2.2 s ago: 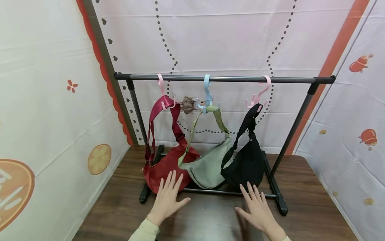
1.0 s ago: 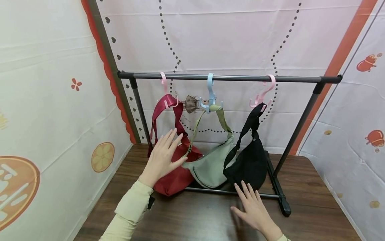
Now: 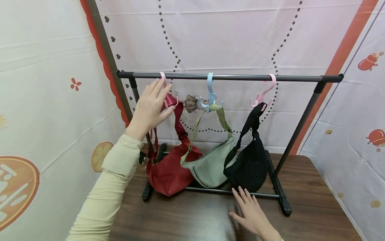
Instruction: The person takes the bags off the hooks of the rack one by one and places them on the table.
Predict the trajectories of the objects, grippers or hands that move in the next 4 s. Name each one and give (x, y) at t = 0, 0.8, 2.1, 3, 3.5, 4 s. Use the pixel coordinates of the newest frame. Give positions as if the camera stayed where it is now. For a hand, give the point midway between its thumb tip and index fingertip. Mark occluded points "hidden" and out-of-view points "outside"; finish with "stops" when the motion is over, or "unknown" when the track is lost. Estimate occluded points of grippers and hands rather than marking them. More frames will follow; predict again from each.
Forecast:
left hand: (170, 95) (163, 74) stops

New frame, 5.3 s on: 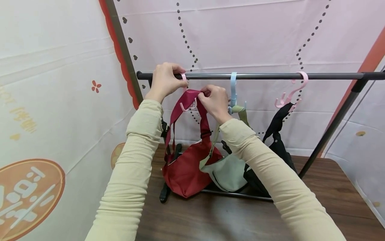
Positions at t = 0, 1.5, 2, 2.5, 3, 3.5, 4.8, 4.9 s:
right hand: (199, 91) (186, 85) (183, 88) (180, 89) (176, 91) (171, 90) (181, 84) (180, 84)

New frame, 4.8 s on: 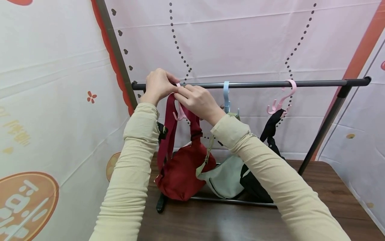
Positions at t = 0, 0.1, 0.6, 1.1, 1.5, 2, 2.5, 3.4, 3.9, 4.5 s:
left hand: (177, 83) (177, 83) (178, 84) (179, 85) (179, 84) (178, 85) (174, 77) (165, 139) (157, 152) (138, 134)
right hand: (176, 93) (176, 93) (172, 102) (167, 104) (169, 109) (168, 103) (173, 94) stops

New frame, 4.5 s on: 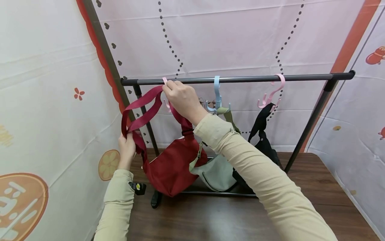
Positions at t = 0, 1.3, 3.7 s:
red shoulder bag: (171, 167) (166, 173) (128, 180)
left hand: (128, 132) (144, 191) (116, 180)
right hand: (163, 88) (136, 85) (170, 181)

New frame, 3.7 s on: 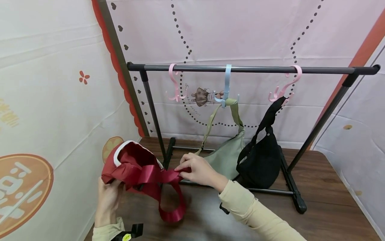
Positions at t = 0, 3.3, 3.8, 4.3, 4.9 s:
red shoulder bag: (132, 169) (152, 199) (151, 200) (161, 203) (161, 203)
right hand: (175, 172) (177, 182) (176, 177) (185, 171) (206, 169)

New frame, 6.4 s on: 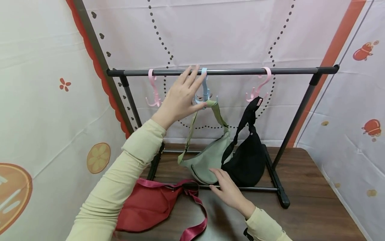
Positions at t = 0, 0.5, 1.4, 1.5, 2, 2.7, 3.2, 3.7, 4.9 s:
light green shoulder bag: (208, 161) (208, 161) (208, 161) (208, 161) (208, 161) (208, 161) (208, 161) (206, 163) (201, 157)
left hand: (205, 88) (205, 73) stops
right hand: (207, 178) (208, 183) (202, 183) (203, 177) (206, 148) (214, 119) (215, 106) (214, 105) (217, 87)

